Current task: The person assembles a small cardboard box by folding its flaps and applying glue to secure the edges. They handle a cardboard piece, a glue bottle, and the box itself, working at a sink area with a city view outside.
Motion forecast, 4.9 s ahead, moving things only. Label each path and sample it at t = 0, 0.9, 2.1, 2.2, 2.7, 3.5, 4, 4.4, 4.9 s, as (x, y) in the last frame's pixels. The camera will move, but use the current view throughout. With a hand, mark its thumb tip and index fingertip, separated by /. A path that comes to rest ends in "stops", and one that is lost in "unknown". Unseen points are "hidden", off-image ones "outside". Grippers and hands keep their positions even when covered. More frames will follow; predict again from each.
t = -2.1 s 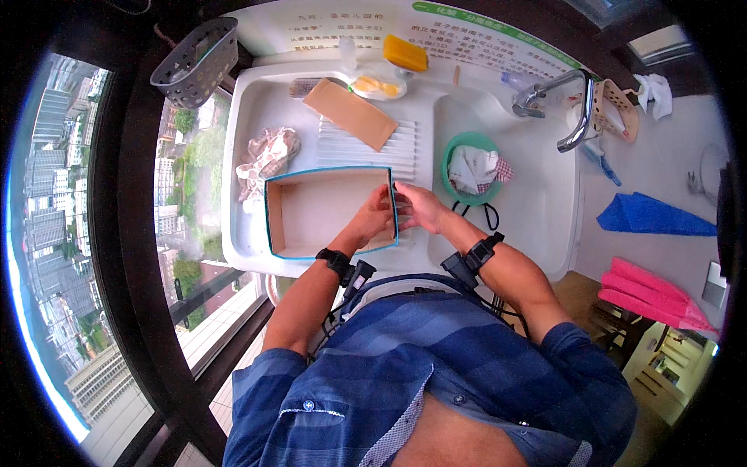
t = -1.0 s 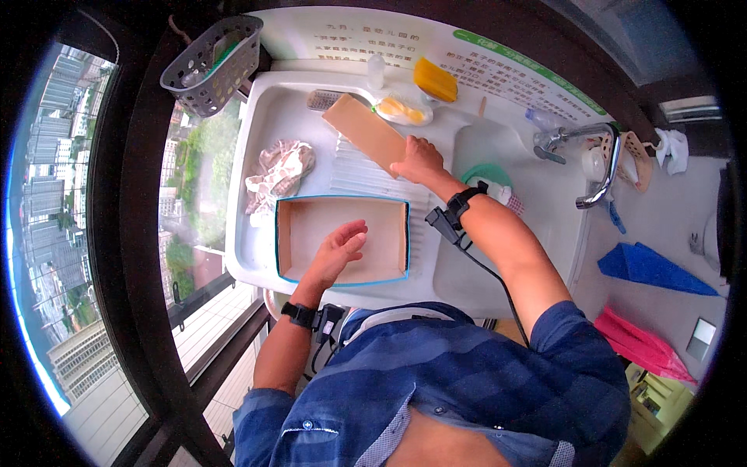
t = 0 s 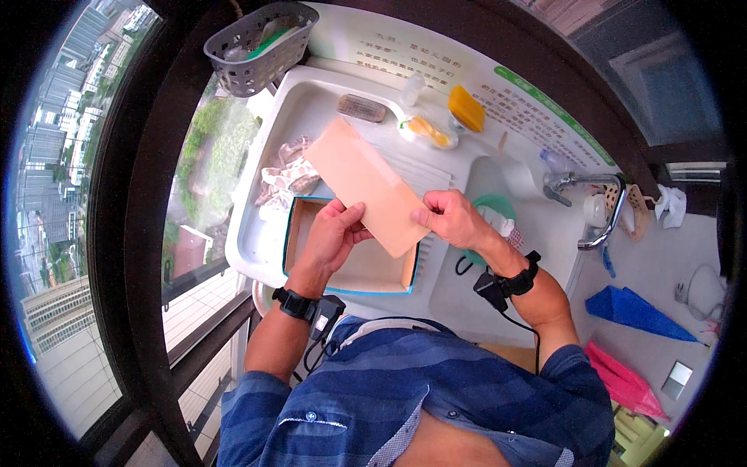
flat brown cardboard piece: (368, 187) (449, 263) (447, 316) (438, 305) (327, 252) (349, 228) (396, 290) (396, 324) (398, 331)
small translucent glue bottle: (411, 91) (411, 91) (411, 91) (411, 91) (411, 91) (410, 178) (430, 266) (433, 303) (435, 312)
left hand: (360, 202)/(369, 197) (425, 267)/(431, 254) (431, 288)/(440, 270) (424, 280)/(433, 262) (314, 249)/(316, 231) (339, 235)/(337, 204) (383, 272)/(387, 240) (387, 296)/(393, 262) (392, 302)/(396, 265)
right hand: (413, 215)/(435, 223) (475, 284)/(478, 280) (470, 297)/(469, 284) (460, 284)/(458, 279) (414, 133)/(431, 117) (411, 199)/(405, 166) (450, 271)/(441, 238) (461, 295)/(445, 269) (460, 300)/(444, 281)

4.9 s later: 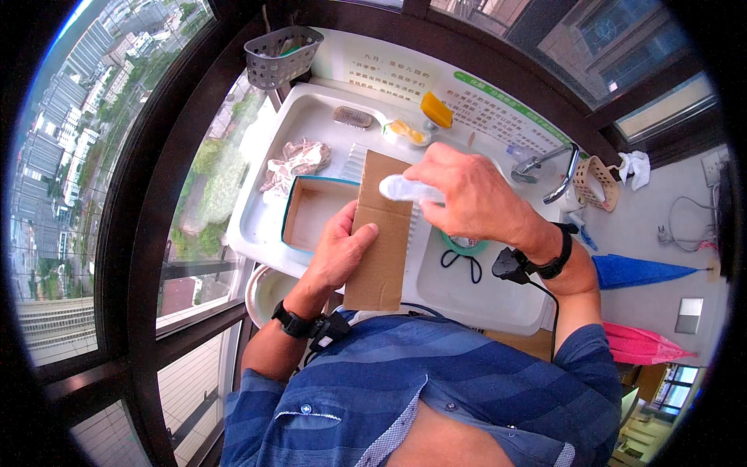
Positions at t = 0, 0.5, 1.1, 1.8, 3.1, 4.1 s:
small translucent glue bottle: (409, 189) (405, 194) (398, 166) (424, 167) (391, 187) (413, 221)
left hand: (378, 227)/(380, 201) (385, 230)/(387, 203) (387, 230)/(390, 204) (381, 228)/(386, 205) (368, 209)/(387, 200) (360, 206)/(381, 198)
right hand: (431, 200)/(415, 182) (429, 194)/(412, 178) (419, 173)/(405, 156) (441, 166)/(432, 149) (404, 195)/(396, 177) (425, 225)/(418, 207)

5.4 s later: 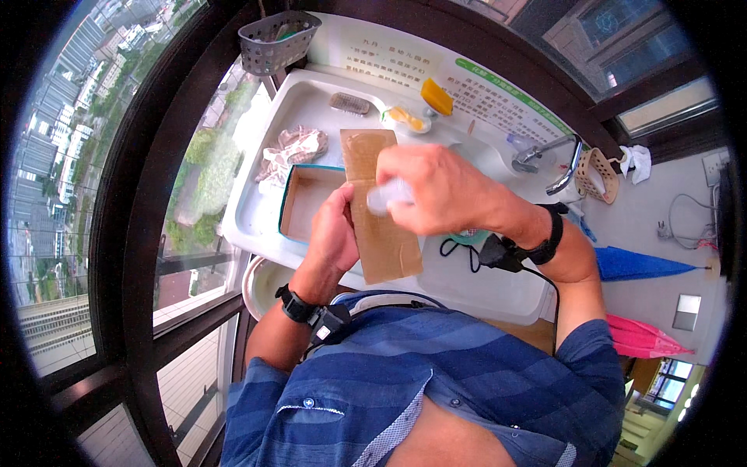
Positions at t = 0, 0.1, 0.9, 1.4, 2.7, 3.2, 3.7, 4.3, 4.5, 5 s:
flat brown cardboard piece: (378, 219) (367, 202) (369, 195) (379, 203) (361, 189) (364, 181) (359, 187) stops
small translucent glue bottle: (389, 196) (395, 223) (414, 217) (409, 140) (379, 215) (376, 243) (395, 239) (399, 210) (396, 196) (415, 210)
left hand: (346, 184)/(372, 176) (342, 183)/(368, 174) (338, 177)/(364, 168) (351, 183)/(376, 176) (343, 174)/(367, 164) (340, 170)/(364, 162) stops
right hand: (401, 200)/(393, 181) (404, 209)/(395, 191) (430, 219)/(417, 203) (420, 145)/(416, 126) (391, 219)/(380, 202) (391, 249)/(381, 232) (410, 244)/(398, 227) (413, 219)/(403, 196) (408, 218)/(398, 197) (428, 221)/(416, 201)

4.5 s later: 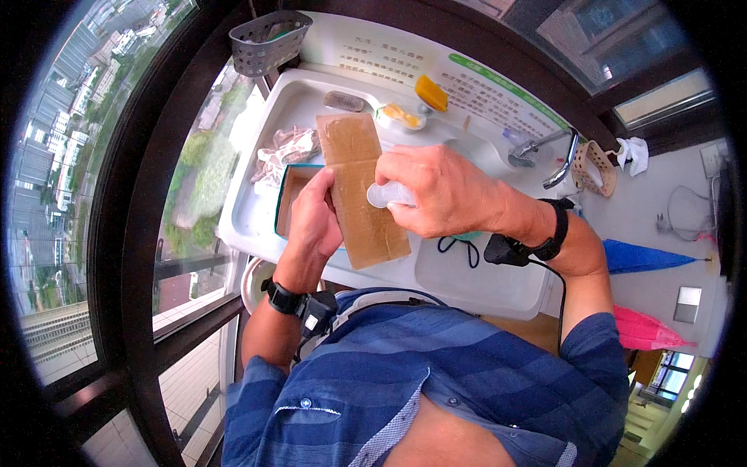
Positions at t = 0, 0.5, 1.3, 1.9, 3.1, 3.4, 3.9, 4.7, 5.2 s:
flat brown cardboard piece: (361, 188) (358, 188) (379, 211) (359, 189) (327, 168) (307, 140) (309, 133) (294, 159) (312, 157)
small translucent glue bottle: (390, 195) (409, 208) (371, 166) (395, 163) (426, 177) (447, 199) (449, 155) (386, 87) (386, 84)
right hand: (403, 217)/(392, 196) (423, 219)/(411, 199) (381, 161)/(374, 144) (410, 184)/(400, 155) (432, 204)/(414, 179) (449, 225)/(434, 202) (436, 173)/(434, 155) (380, 97)/(388, 88) (377, 122)/(371, 122)

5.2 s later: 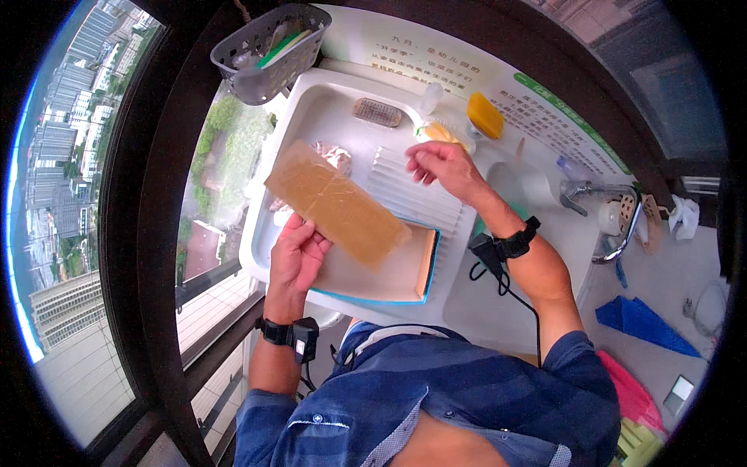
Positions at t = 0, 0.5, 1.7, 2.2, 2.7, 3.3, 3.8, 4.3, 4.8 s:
flat brown cardboard piece: (336, 204) (361, 237) (342, 284) hidden hidden hidden hidden hidden hidden
open cardboard box with teal edges: (376, 269) (376, 269) (367, 248) stops
left hand: (309, 222)/(315, 200) (331, 254)/(343, 230) (317, 296)/(322, 269) (320, 286)/(323, 285) (326, 282)/(329, 282) stops
right hand: (418, 157)/(410, 152) (387, 219)/(382, 223) (371, 291)/(372, 288) (372, 296)/(373, 291) (376, 292)/(375, 290) (374, 295)/(372, 289) (373, 292)/(372, 287) (372, 293)/(372, 287) (382, 295)/(381, 289)

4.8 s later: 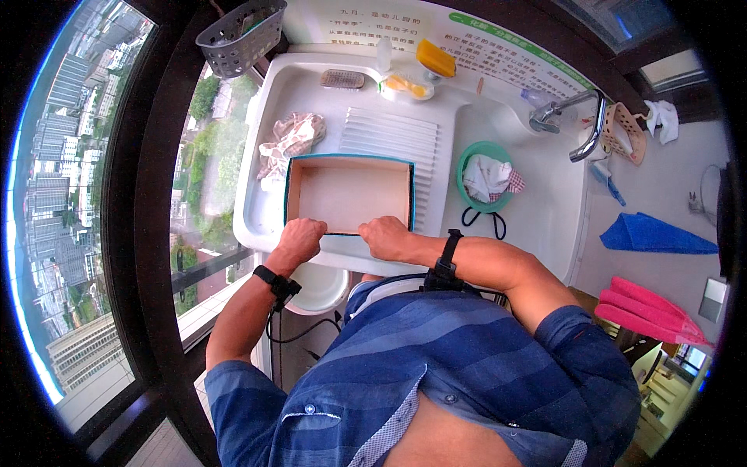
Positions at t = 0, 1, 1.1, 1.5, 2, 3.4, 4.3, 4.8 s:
left hand: (313, 237)/(317, 236) (334, 237)/(337, 236) (334, 236)/(337, 236) (333, 236)/(335, 236) (334, 237)/(336, 236) (332, 236)/(337, 235) (335, 236)/(338, 233) (336, 236)/(337, 228)
right hand: (372, 243)/(371, 238) (373, 242)/(370, 237) (372, 242)/(370, 238) (373, 242)/(371, 237) (373, 243)/(371, 236) (410, 199)/(412, 207) (406, 198)/(413, 206) (406, 203)/(419, 188)

